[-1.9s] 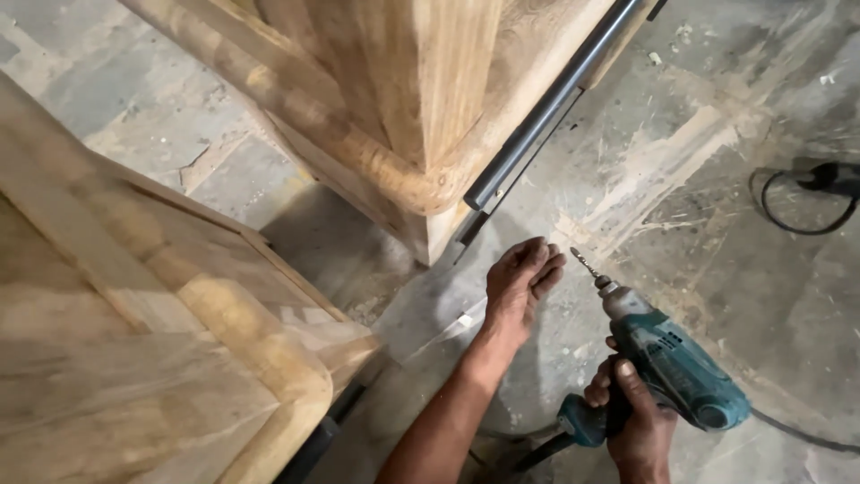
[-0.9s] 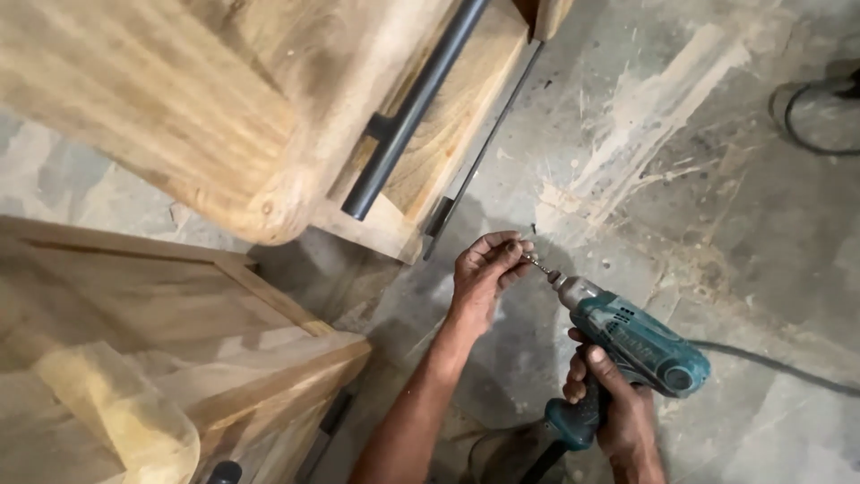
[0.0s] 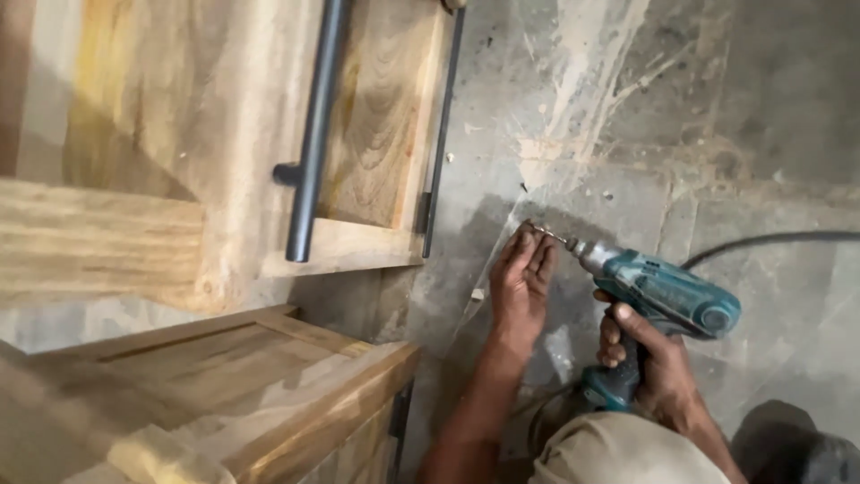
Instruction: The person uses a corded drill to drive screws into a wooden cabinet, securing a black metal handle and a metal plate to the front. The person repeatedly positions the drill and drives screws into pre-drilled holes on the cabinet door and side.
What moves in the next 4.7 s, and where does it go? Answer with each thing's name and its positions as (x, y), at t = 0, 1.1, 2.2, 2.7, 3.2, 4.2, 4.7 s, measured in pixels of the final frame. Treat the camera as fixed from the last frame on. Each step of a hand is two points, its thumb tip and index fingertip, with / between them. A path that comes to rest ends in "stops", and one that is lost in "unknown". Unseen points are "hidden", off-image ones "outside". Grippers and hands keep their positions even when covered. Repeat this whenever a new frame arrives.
teal corded drill: (658, 296) (524, 272) (510, 254) (509, 256) (522, 245) (509, 240) (504, 238)
left hand: (525, 239)/(530, 224) (449, 229)/(405, 179) (447, 228)/(409, 178) (446, 229)/(410, 178) (446, 230)/(408, 179) (452, 228)/(414, 177) (450, 225)/(421, 174)
right hand: (619, 307)/(601, 294) (513, 278)/(509, 280) (502, 253)/(492, 253) (500, 256)/(490, 255) (511, 245)/(503, 242) (506, 244)/(493, 249) (503, 247)/(494, 245)

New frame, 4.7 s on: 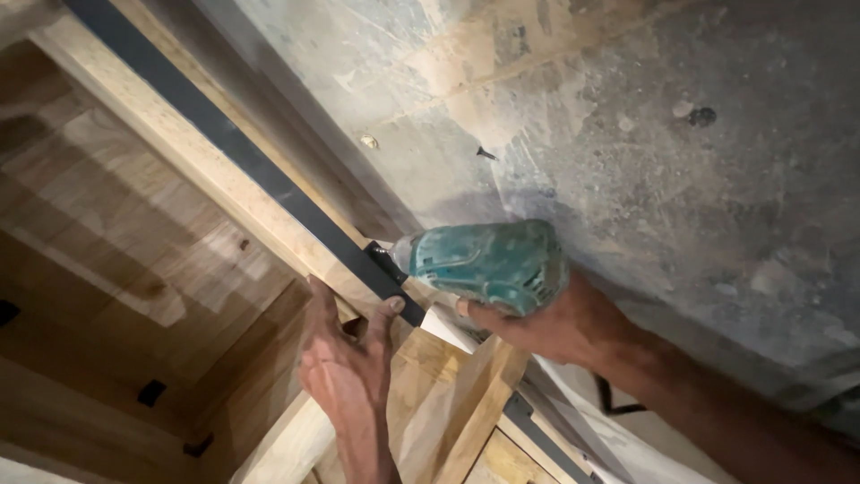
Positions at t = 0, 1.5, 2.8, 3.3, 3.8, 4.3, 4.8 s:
teal corded drill: (484, 263) (477, 260) (581, 240) (562, 235) (556, 249) (606, 221) (571, 242)
wooden sliding door with black plaque: (19, 19) (19, 19) (19, 19) (19, 19) (19, 19) (19, 19) outside
left hand: (393, 306)/(311, 280) (397, 305)/(311, 283) (404, 321)/(315, 315) (388, 255)/(380, 230) (405, 245)/(398, 208) (393, 378)/(366, 367) outside
right hand: (471, 312)/(475, 282) (465, 309)/(465, 268) (528, 296)/(532, 287) (517, 287)/(527, 271) (514, 291)/(531, 284) (575, 246)/(580, 254) (542, 283)/(565, 267)

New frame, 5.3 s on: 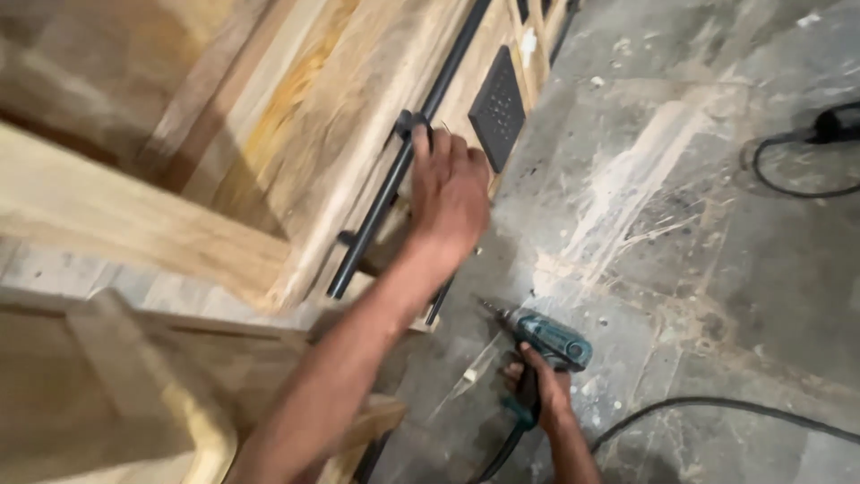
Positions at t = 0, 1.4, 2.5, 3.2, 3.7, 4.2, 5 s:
teal corded drill: (548, 342) (552, 340) (552, 339) (582, 365) (581, 368) (581, 367) (615, 374)
wooden sliding door with black plaque: (490, 110) outside (489, 118) (480, 125) (474, 145) (517, 85) (517, 85)
left hand: (474, 180)/(467, 153) (506, 89)/(477, 83) (420, 215)/(414, 216) (467, 195)/(461, 199) (446, 182)/(443, 188) (468, 251)/(467, 245) outside/(434, 483)
right hand: (525, 347)/(522, 356) (525, 350)/(534, 339) (532, 345)/(521, 356) (564, 374)/(553, 383) (561, 375)/(553, 380) (565, 374)/(552, 382) (602, 384)/(612, 406)

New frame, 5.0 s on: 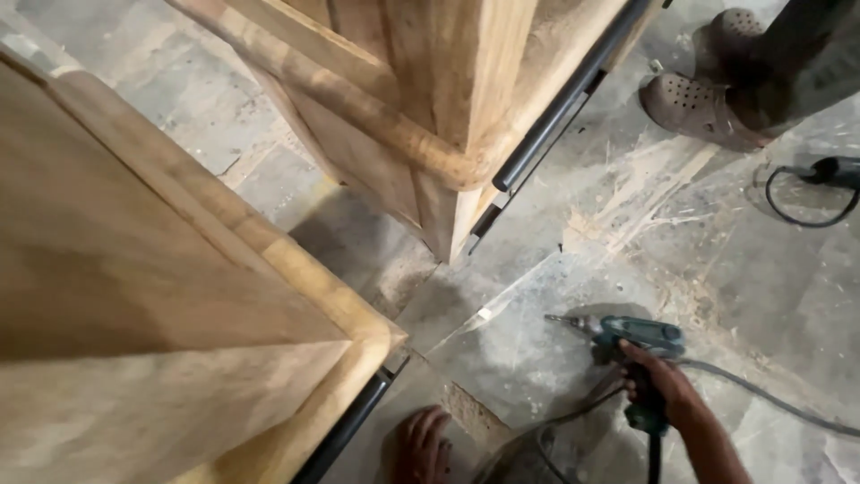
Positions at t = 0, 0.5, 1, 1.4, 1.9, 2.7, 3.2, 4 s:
teal corded drill: (637, 337) (767, 315) (838, 281) (811, 268) (701, 229) (669, 141) (655, 144) (653, 205)
left hand: (444, 442)/(444, 418) (449, 441)/(444, 416) (459, 433)/(453, 409) (578, 186)/(565, 153) (588, 116)/(600, 78) (590, 109)/(596, 86) stops
right hand: (624, 344)/(623, 365) (786, 348)/(794, 354) (817, 309)/(829, 316) (759, 265)/(751, 266) (676, 224)/(658, 224) (657, 132)/(645, 140) (648, 137)/(631, 141) (641, 200)/(626, 204)

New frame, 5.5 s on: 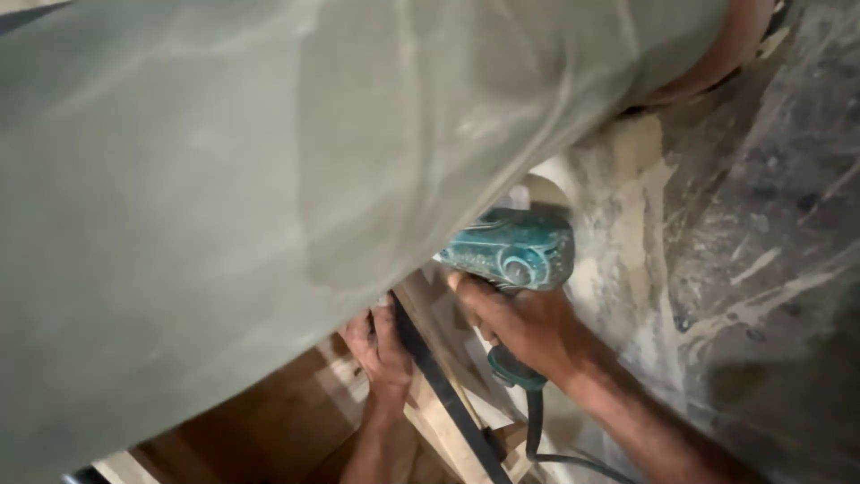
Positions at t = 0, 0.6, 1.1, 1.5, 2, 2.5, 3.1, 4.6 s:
teal corded drill: (508, 250) (507, 264) (568, 298) (509, 268) (514, 255) (497, 251) (494, 252) (641, 355)
left hand: (384, 301)/(380, 286) (380, 304)/(388, 308) (382, 304)/(378, 292) (385, 305)/(374, 289) (398, 341)/(391, 326) (393, 322)/(386, 308) (388, 319)/(391, 300) (394, 283)/(366, 283)
right hand: (459, 283)/(462, 299) (471, 295)/(469, 291) (506, 338)/(535, 324) (470, 302)/(473, 286) (453, 281)/(456, 286) (442, 265)/(438, 233) (458, 296)/(459, 279) (567, 389)/(577, 395)

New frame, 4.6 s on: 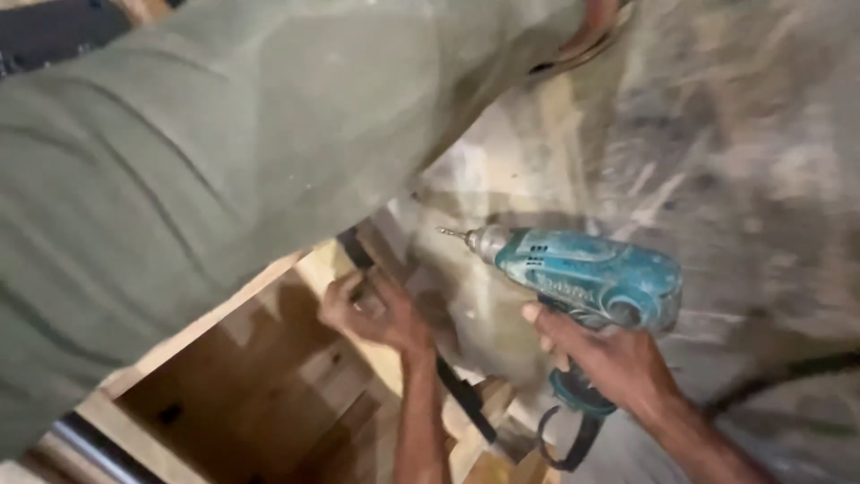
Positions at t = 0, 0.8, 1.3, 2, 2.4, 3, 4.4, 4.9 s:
teal corded drill: (585, 277) (829, 324) (694, 316) (686, 322) (648, 333) (637, 331) (459, 243) (455, 249)
left hand: (376, 256)/(350, 260) (380, 231)/(335, 223) (397, 190)/(378, 184) (434, 225)/(428, 210) (435, 260)/(449, 251) (428, 287)/(441, 277) (398, 275)/(400, 270) (398, 278)/(410, 276)
right hand: (533, 313)/(542, 319) (682, 367)/(688, 361) (611, 353)/(610, 345) (600, 360)/(590, 325) (573, 361)/(598, 372) (583, 382)/(574, 365) (428, 266)/(433, 237) (422, 274)/(429, 245)

